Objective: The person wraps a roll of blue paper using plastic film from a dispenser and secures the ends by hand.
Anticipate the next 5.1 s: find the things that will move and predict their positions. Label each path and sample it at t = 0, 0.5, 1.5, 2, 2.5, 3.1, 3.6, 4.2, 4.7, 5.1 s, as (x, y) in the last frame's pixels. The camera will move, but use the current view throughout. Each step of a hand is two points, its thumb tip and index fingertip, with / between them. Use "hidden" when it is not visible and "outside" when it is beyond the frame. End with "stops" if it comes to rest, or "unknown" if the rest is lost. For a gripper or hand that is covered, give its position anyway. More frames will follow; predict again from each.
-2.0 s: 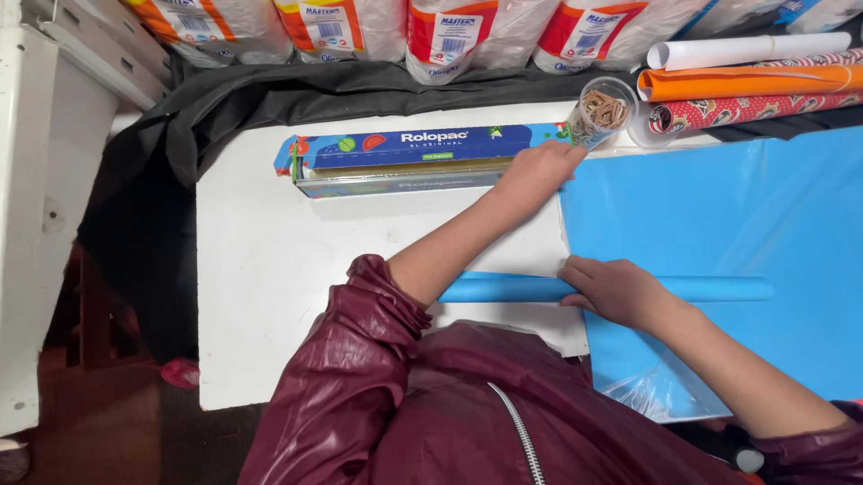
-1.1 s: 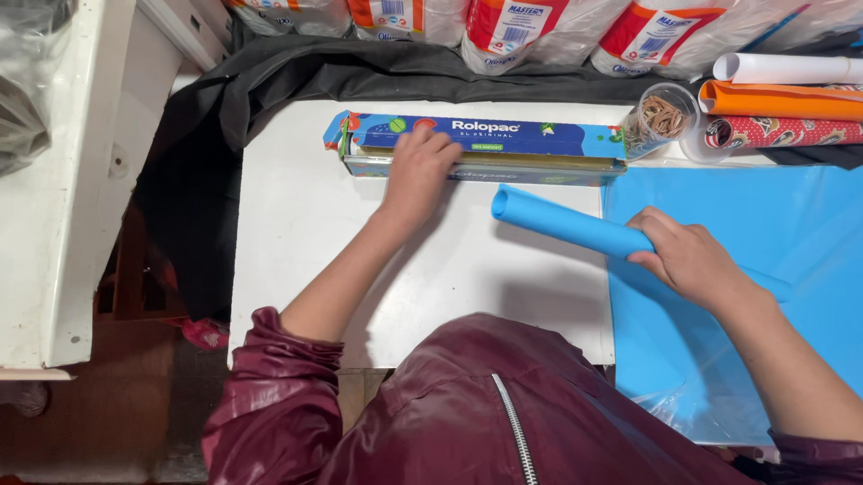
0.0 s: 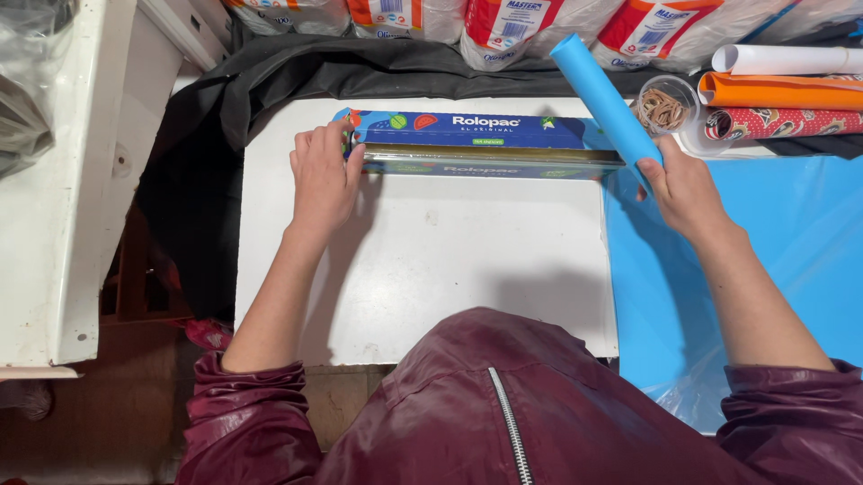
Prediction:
rolled blue paper: (650, 162) (641, 153) (656, 170) (675, 145) (700, 141) (753, 153) (744, 260) (730, 226) (766, 289) (728, 314)
clear plastic film sheet: hidden hidden (494, 156) (495, 141) (498, 116) (513, 98) (498, 214) (511, 126) (506, 209) (499, 239)
left hand: (359, 148)/(351, 129) (380, 150)/(358, 124) (366, 147)/(355, 113) (362, 122)/(365, 92) (351, 90)/(341, 65) (334, 64)/(318, 34) (352, 249)/(350, 238) (332, 130)/(323, 113) (344, 257)/(339, 250) (365, 304)/(368, 301)
right hand: (639, 156)/(639, 159) (625, 165)/(649, 143) (626, 174)/(624, 170) (646, 145)/(624, 120) (685, 124)/(659, 85) (759, 124)/(740, 58) (698, 287)/(669, 241) (762, 177)/(738, 107) (748, 297)/(721, 230) (690, 337)/(659, 290)

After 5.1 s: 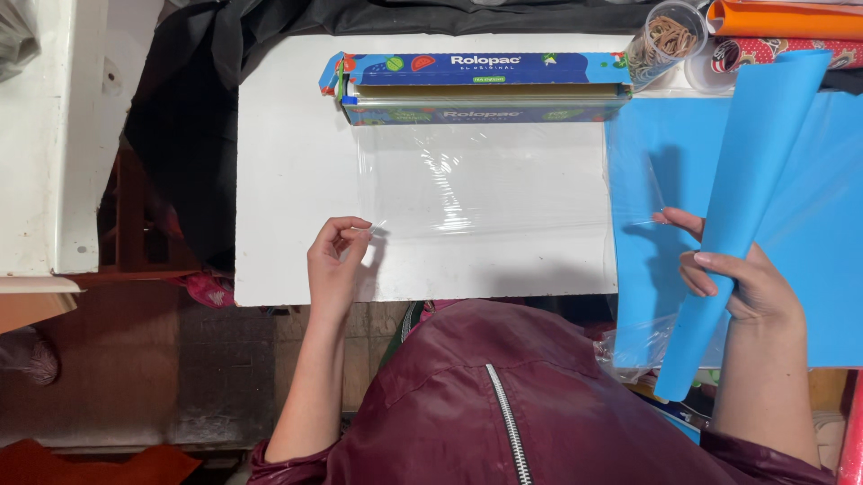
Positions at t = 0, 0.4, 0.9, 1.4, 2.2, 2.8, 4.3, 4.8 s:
rolled blue paper: (728, 232) (662, 270) (644, 262) (562, 207) (520, 201) stops
clear plastic film sheet: (499, 175) (491, 175) (481, 173) stops
left hand: (364, 233)/(367, 230) (362, 236)/(374, 232) (370, 233)/(373, 228) (370, 231)/(373, 227) (368, 230)/(366, 223) (341, 230)/(331, 208) (456, 207)/(454, 186) (459, 205)/(456, 186)
right hand: (689, 257)/(660, 216) (622, 257)/(659, 286) (599, 249)/(602, 238) (541, 211)/(568, 187) (480, 212)/(492, 189) (483, 209)/(495, 187) (350, 107)/(346, 101) (423, 105)/(418, 103)

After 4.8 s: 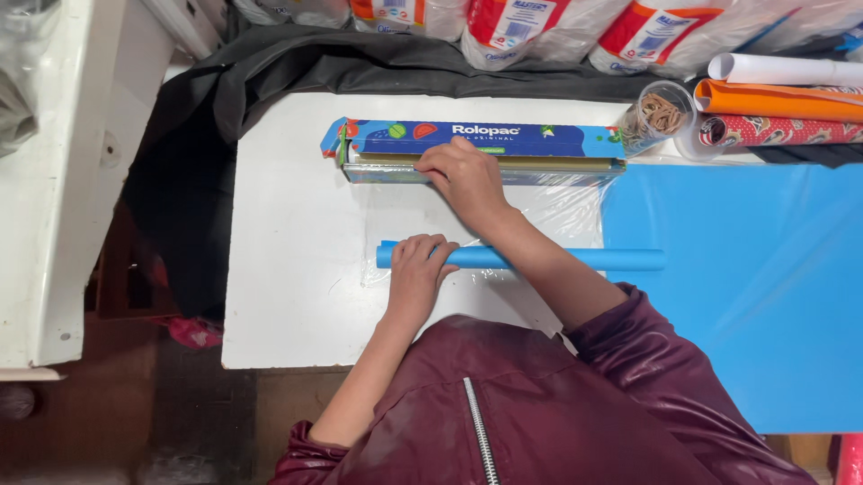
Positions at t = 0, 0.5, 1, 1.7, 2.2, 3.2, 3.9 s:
right hand: (427, 170)/(422, 168) (593, 174)/(591, 174) (611, 226)/(622, 214) (581, 281)/(580, 281) (592, 280)/(591, 281) (533, 271)/(539, 248) (516, 255)/(525, 253)

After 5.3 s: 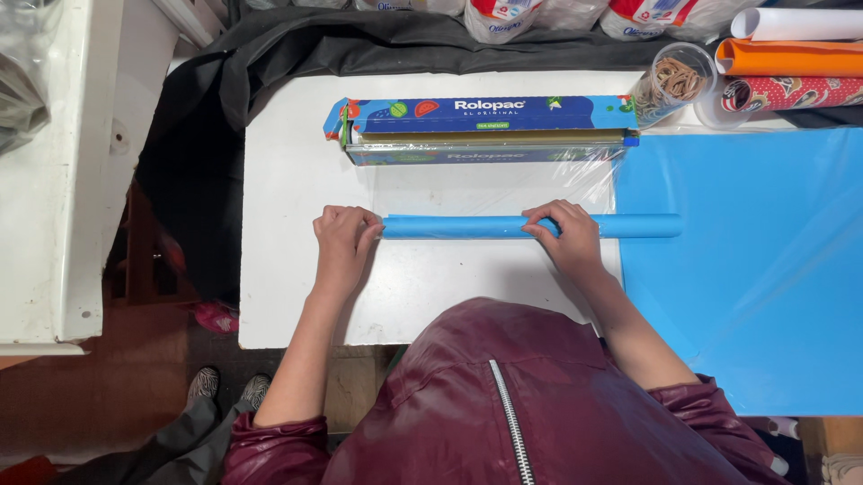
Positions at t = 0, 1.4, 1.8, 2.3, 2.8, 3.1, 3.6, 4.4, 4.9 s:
rolled blue paper: (526, 226) (531, 221) (531, 215) (530, 206) (530, 194) (530, 187) (542, 178) (547, 145) (560, 168)
clear plastic film sheet: (488, 199) (490, 198) (491, 193) (492, 191) (492, 185) (492, 180) (496, 177) (495, 147) (506, 175)
left hand: (381, 225)/(377, 229) (458, 238)/(480, 214) (458, 225)/(478, 205) (457, 215)/(463, 192) (448, 203)/(454, 184) (450, 196)/(451, 176) (443, 185)/(447, 162) (441, 163)/(436, 133) (443, 190)/(429, 178)
right hand: (522, 226)/(533, 225) (527, 212)/(530, 208) (537, 219)/(542, 204) (543, 213)/(547, 193) (544, 205)/(552, 183) (548, 200)/(558, 172) (557, 196)/(566, 162) (572, 160)/(584, 125) (583, 167)/(585, 146)

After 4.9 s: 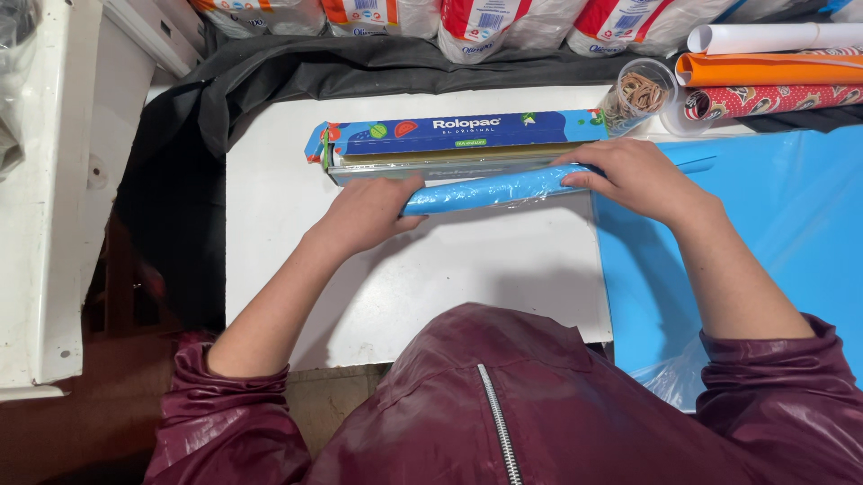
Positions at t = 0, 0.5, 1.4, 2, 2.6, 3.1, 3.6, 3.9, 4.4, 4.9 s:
rolled blue paper: (537, 185) (556, 205) (553, 198) (549, 204) (550, 211) (553, 211) (548, 211) (532, 211) (533, 213) (456, 237)
clear plastic film sheet: (485, 193) (496, 219) (491, 197) (485, 200) (488, 207) (491, 207) (486, 210) (473, 209) (473, 209) (399, 246)
left hand: (426, 210)/(411, 198) (443, 255)/(441, 244) (413, 219)/(411, 185) (368, 194)/(348, 173) (373, 202)/(368, 190) (376, 207)/(386, 198) (377, 207)/(374, 211) (373, 212)/(350, 201) (369, 207)/(358, 201) (472, 250)/(468, 221)
right hand: (558, 182)/(559, 162) (536, 208)/(541, 199) (580, 218)/(604, 189) (577, 222)/(599, 198) (582, 227)/(601, 211) (584, 229)/(604, 214) (574, 229)/(598, 208) (560, 231)/(583, 211) (556, 230)/(579, 210) (513, 250)/(521, 218)

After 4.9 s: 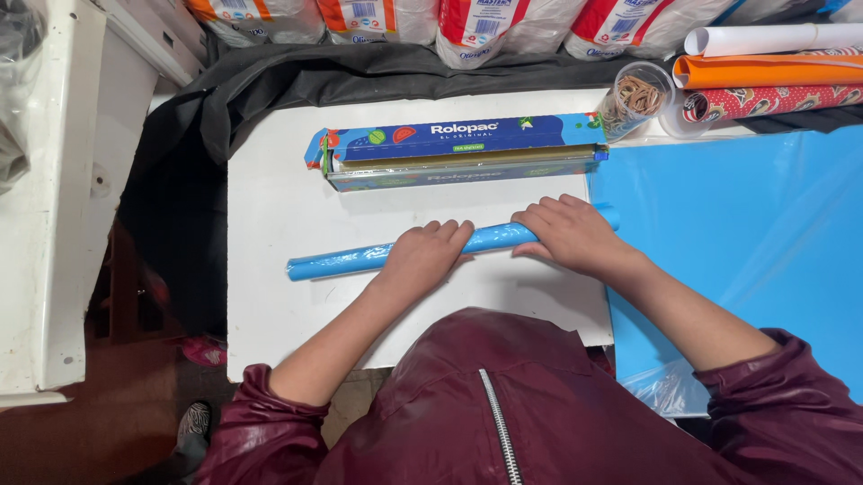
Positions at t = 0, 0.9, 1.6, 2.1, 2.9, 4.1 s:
rolled blue paper: (454, 244) (432, 252) stops
left hand: (471, 256)/(467, 227) (429, 229)/(425, 209) (322, 211)/(324, 195) (317, 173)/(318, 169) (349, 169)/(342, 177) (341, 169)/(340, 174)
right hand: (511, 256)/(519, 224) (600, 164)/(596, 155) (410, 180)/(400, 176) (375, 234)/(345, 212) (621, 164)/(596, 155) (589, 150)/(609, 142)

